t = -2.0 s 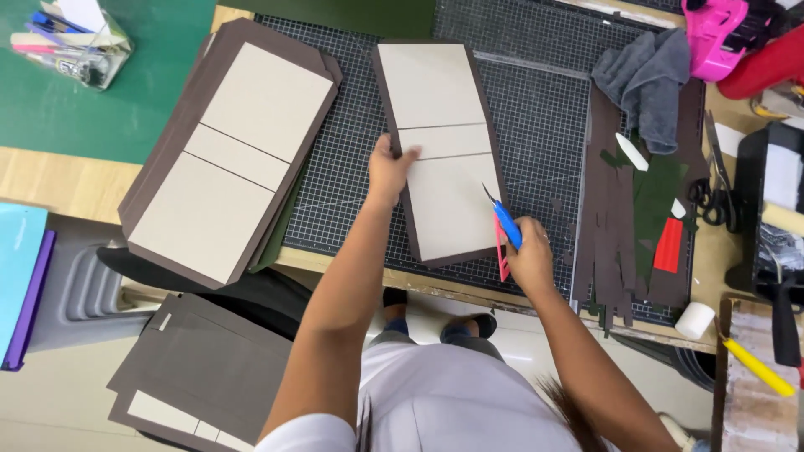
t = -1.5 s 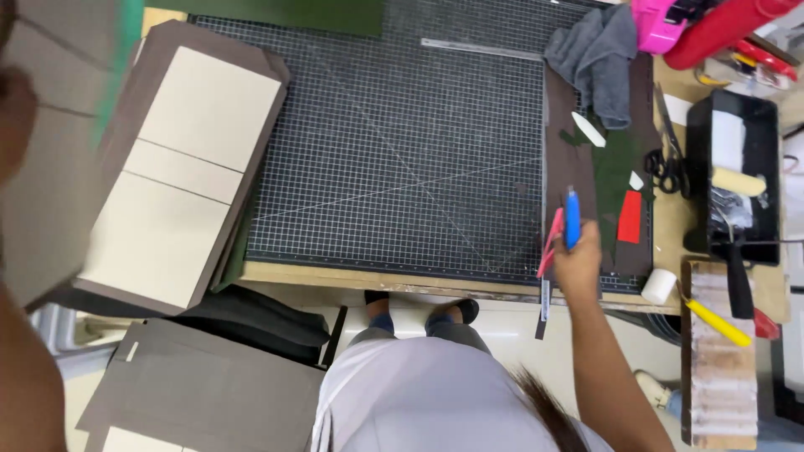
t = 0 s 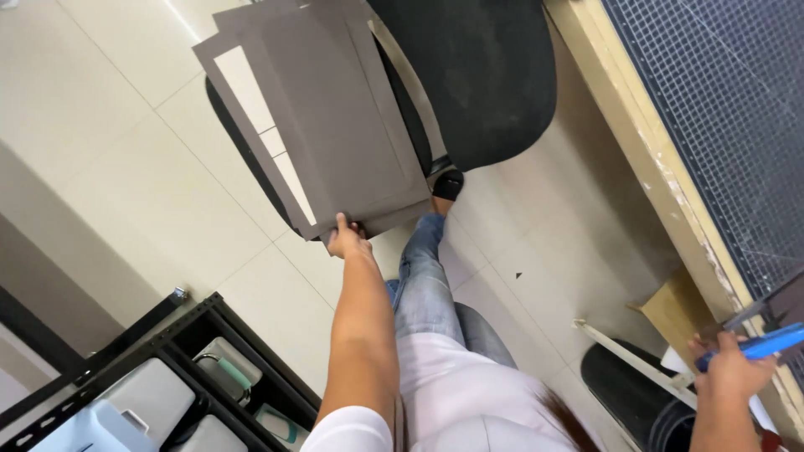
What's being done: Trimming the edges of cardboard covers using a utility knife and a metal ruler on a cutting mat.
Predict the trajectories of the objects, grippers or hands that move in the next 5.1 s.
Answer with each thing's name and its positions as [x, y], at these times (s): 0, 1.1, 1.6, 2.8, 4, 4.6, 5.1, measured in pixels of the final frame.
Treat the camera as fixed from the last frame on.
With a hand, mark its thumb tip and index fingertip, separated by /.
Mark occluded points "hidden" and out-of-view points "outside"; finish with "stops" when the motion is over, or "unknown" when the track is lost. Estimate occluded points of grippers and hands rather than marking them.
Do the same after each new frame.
brown cardboard cover with cream panels: [337, 113] outside outside [797, 60] [782, 64] [775, 63] [765, 65]
blue utility knife: [760, 345] [774, 329] outside [742, 282] outside outside outside
left hand: [340, 215]/[342, 224] outside outside outside outside outside [798, 207]/outside
right hand: [725, 336]/[741, 345] [729, 310]/[737, 331] [786, 334]/[788, 343] [726, 274]/[727, 287] outside outside [795, 315]/outside

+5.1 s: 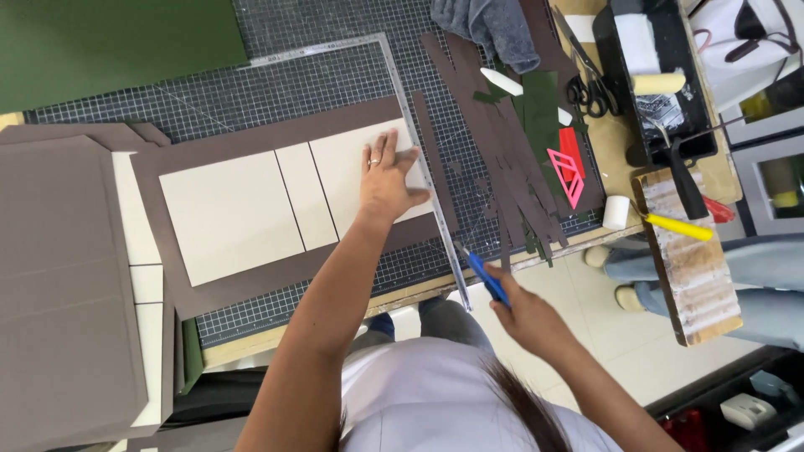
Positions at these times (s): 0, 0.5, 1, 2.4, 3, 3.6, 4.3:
brown cardboard cover with cream panels: [305, 197] [306, 200] [300, 192] [300, 233] stops
blue utility knife: [486, 277] [520, 197] [471, 278] [486, 269] [489, 279] [494, 232] [403, 132]
L-shaped metal ruler: [416, 138] [414, 142] [414, 138] [404, 138] [398, 149] stops
left hand: [430, 198]/[417, 152] [296, 282]/[259, 269] [205, 258]/[200, 267] [415, 190]/[393, 152] [426, 184]/[406, 150] [423, 185]/[403, 148] [419, 191]/[395, 150]
right hand: [492, 303]/[486, 267] [509, 221]/[527, 184] [462, 299]/[471, 291] [480, 294]/[481, 271] [487, 300]/[486, 276] [485, 255]/[493, 235] [409, 157]/[400, 117]

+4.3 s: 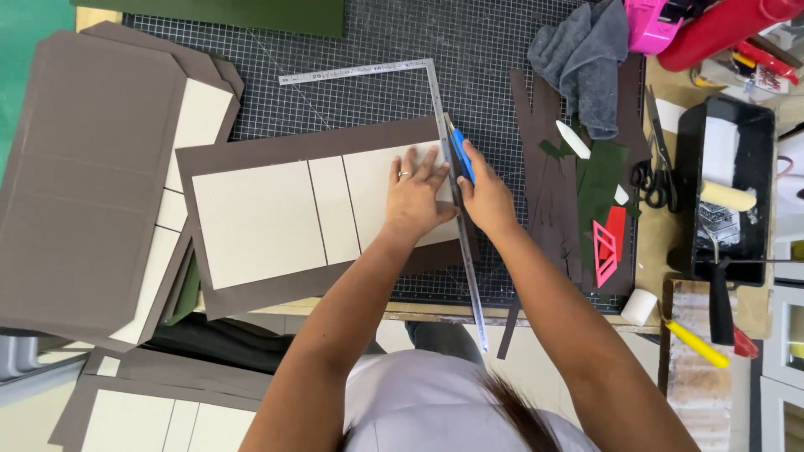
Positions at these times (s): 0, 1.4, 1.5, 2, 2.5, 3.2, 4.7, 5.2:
brown cardboard cover with cream panels: [333, 210] [333, 209] [333, 209] [332, 211] [377, 199] [399, 167] stops
blue utility knife: [462, 153] [511, 225] [554, 234] [494, 311] [543, 292] [491, 287] [480, 139] [470, 86]
L-shaped metal ruler: [450, 169] [450, 170] [450, 170] [451, 166] [465, 158] [459, 139] [457, 147] [455, 146]
left hand: [456, 213]/[446, 166] [358, 248]/[343, 218] [291, 283]/[255, 264] [240, 282]/[219, 298] [295, 155]/[271, 147] [442, 141]/[440, 98] [458, 176]/[455, 113] [456, 176]/[455, 113]
right hand: [459, 178]/[465, 138] [509, 254]/[520, 217] [541, 256]/[566, 224] [475, 327]/[492, 325] [510, 312]/[518, 296] [467, 301]/[476, 290] [474, 159]/[492, 123] [462, 108]/[478, 70]

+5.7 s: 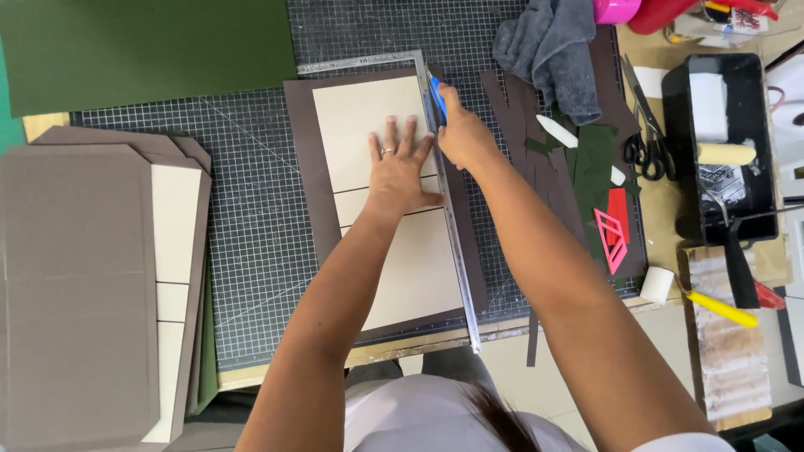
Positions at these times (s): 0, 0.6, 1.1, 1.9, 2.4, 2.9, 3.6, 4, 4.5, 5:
brown cardboard cover with cream panels: [386, 201] [388, 203] [390, 202] [390, 204] [388, 205] [385, 204] [382, 202] [360, 241] [346, 283] [345, 278]
blue utility knife: [438, 98] [464, 223] [487, 351] [485, 303] [489, 357] [476, 248] [639, 218] [640, 213] [483, 169] [453, 160]
pink corner cutting template: [611, 241] [611, 241] [611, 241] [611, 241] [611, 241] [611, 241] [605, 234] [607, 236] [456, 202] [434, 189]
L-shaped metal ruler: [441, 169] [445, 176] [449, 182] [448, 185] [450, 194] [448, 188] [506, 190] stops
left hand: [445, 204]/[431, 137] [443, 203]/[434, 137] [444, 202]/[431, 136] [445, 204]/[431, 138] [444, 204]/[432, 135] [443, 205]/[431, 136] [481, 211]/[475, 177] [441, 269]/[436, 247] [436, 217]/[433, 195] [444, 211]/[438, 185]
right hand: [446, 129]/[443, 93] [472, 256]/[469, 217] [492, 385]/[494, 339] [484, 332]/[493, 291] [494, 391]/[495, 344] [481, 277]/[491, 240] [612, 237]/[640, 233] [609, 235]/[640, 228] [466, 201]/[487, 185] [446, 188]/[463, 175]

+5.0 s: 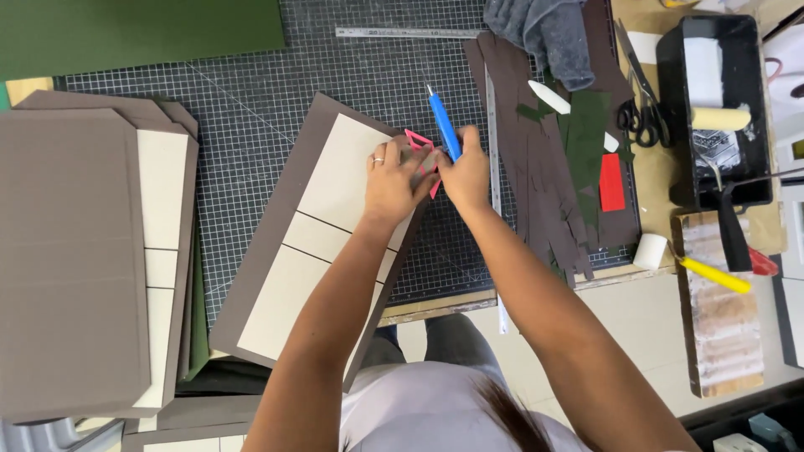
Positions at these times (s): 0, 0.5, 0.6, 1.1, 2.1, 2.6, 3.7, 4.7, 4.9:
brown cardboard cover with cream panels: [337, 246] [335, 249] [336, 249] [332, 246] [336, 242] [341, 230] [286, 223] stops
blue utility knife: [443, 124] [459, 193] [460, 194] [485, 221] [434, 141] [487, 156] [430, 165] [445, 224] [457, 242]
pink corner cutting template: [425, 156] [426, 160] [426, 161] [426, 159] [422, 159] [468, 184] [410, 196] [412, 205] [410, 203]
left hand: [435, 177]/[429, 151] [432, 178]/[427, 152] [432, 178]/[427, 152] [432, 177]/[426, 151] [328, 130]/[318, 91] [328, 90]/[325, 85] [406, 214]/[397, 185] [418, 215]/[410, 187] [418, 214]/[410, 187]
right hand: [437, 152]/[454, 139] [458, 215]/[461, 176] [457, 217]/[458, 177] [490, 249]/[483, 210] [435, 171]/[450, 156] [479, 185]/[494, 178] [425, 197]/[442, 179] [457, 248]/[445, 216] [473, 271]/[459, 237]

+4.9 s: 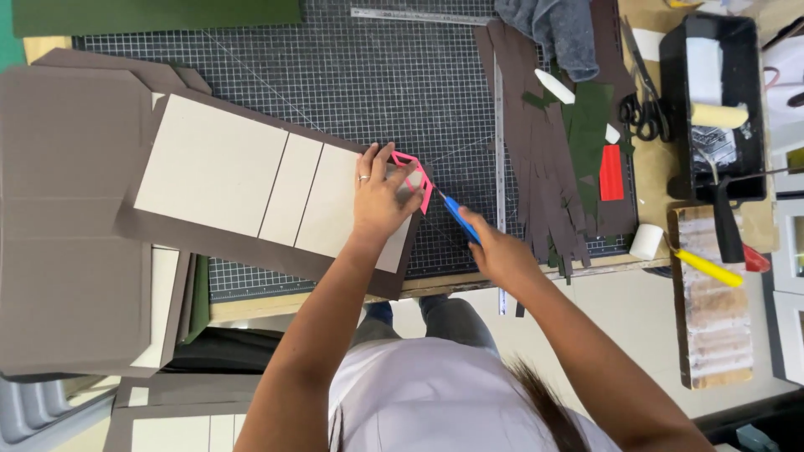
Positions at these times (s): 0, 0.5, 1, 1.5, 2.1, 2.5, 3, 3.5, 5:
brown cardboard cover with cream panels: [289, 192] [291, 192] [290, 193] [310, 196] [368, 157] [386, 142] [395, 134] stops
blue utility knife: [460, 218] [509, 203] [419, 161] [588, 179] [522, 270] [489, 262] [478, 257] [479, 260] [458, 59]
pink corner cutting template: [416, 178] [417, 179] [406, 175] [561, 169] stops
L-shaped metal ruler: [499, 136] [499, 136] [499, 136] [499, 136] [498, 131] [455, 122] [448, 116] stops
left hand: [422, 193]/[416, 165] [422, 194]/[415, 165] [242, 139]/[206, 111] [185, 167]/[170, 182] [379, 274]/[380, 286] [403, 262]/[397, 263] [428, 256]/[431, 250] [457, 148]/[449, 99] [446, 146]/[439, 89]
right hand: [473, 247]/[461, 213] [508, 226]/[510, 191] [424, 187]/[437, 169] [563, 198]/[586, 208] [486, 296]/[502, 275] [463, 287]/[473, 264] [459, 277]/[468, 263] [459, 280]/[470, 275] [454, 88]/[467, 45]

